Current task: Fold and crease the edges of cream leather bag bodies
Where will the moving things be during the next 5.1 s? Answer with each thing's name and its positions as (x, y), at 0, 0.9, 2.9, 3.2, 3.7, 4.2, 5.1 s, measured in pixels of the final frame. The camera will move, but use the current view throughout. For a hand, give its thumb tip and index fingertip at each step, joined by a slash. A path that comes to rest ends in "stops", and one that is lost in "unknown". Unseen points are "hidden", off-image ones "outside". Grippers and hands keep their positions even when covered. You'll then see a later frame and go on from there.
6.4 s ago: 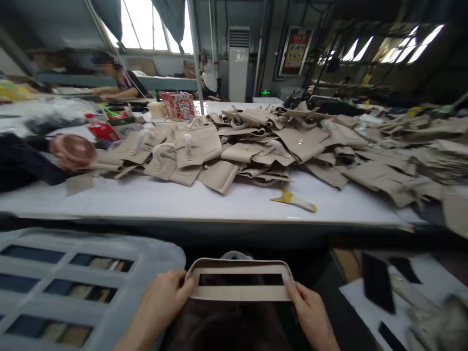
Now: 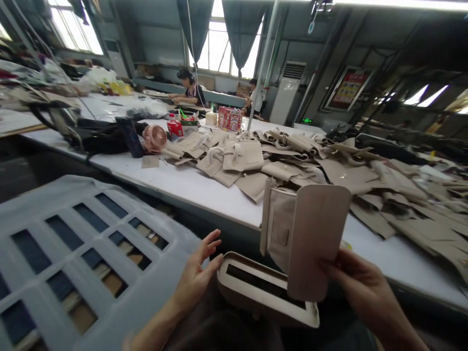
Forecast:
cream leather bag body: (265, 297) (264, 296) (268, 286) (268, 282) (269, 285) (271, 286) (273, 281)
cream base panel with lining pocket: (311, 239) (286, 272) (269, 280) (270, 276) (270, 279) (273, 280) (274, 280)
left hand: (220, 253)/(217, 232) (219, 254)/(228, 251) (220, 254)/(233, 255) (221, 252)/(234, 253) (220, 256)/(233, 255) (223, 258)/(234, 255) (229, 259)/(231, 252)
right hand: (319, 261)/(315, 247) (304, 275)/(294, 279) (235, 286)/(228, 271) (237, 284)/(228, 271) (237, 280)/(226, 272) (236, 279)/(228, 273) (239, 284)/(229, 263)

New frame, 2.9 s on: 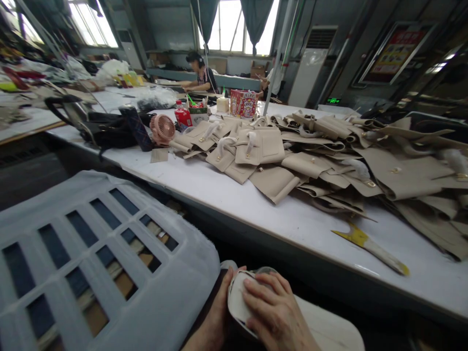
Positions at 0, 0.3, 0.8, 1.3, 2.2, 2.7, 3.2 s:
left hand: (231, 268)/(247, 269) (232, 266)/(248, 267) (230, 275)/(246, 270) (234, 277)/(247, 271) (241, 281)/(244, 267) (244, 282)/(247, 269) (246, 282)/(250, 258)
right hand: (250, 319)/(241, 299) (252, 317)/(240, 298) (252, 315)/(238, 302) (251, 314)/(240, 304) (255, 316)/(241, 288) (263, 315)/(250, 277) (266, 280)/(268, 293)

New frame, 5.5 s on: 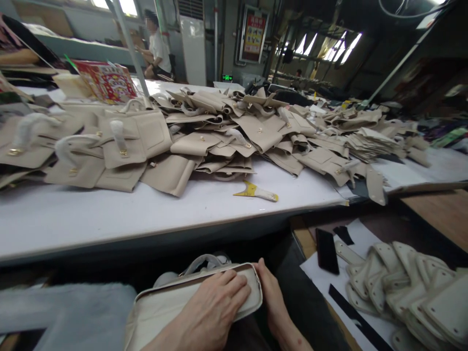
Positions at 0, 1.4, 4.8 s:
cream leather bag body: (196, 306) (203, 301) (181, 321)
cream base panel with lining pocket: (196, 308) (205, 301) (180, 317)
left hand: (240, 314)/(251, 302) (245, 270)/(256, 277) unknown
right hand: (259, 265)/(247, 270) (257, 278)/(250, 292) (168, 274)/(173, 282)

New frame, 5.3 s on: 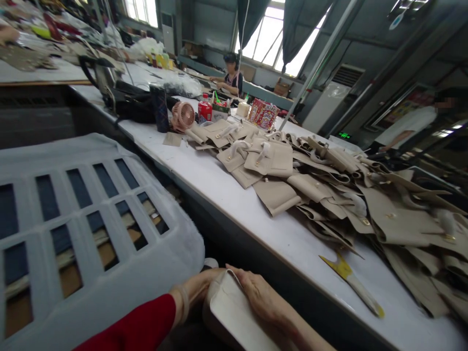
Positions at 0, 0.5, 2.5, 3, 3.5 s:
cream leather bag body: (241, 320) (250, 323) (269, 332) (268, 332) (260, 334)
cream base panel with lining pocket: (243, 318) (251, 324) (267, 335) (267, 334) (259, 336)
right hand: (239, 268)/(223, 266) (252, 290)/(242, 271) unknown

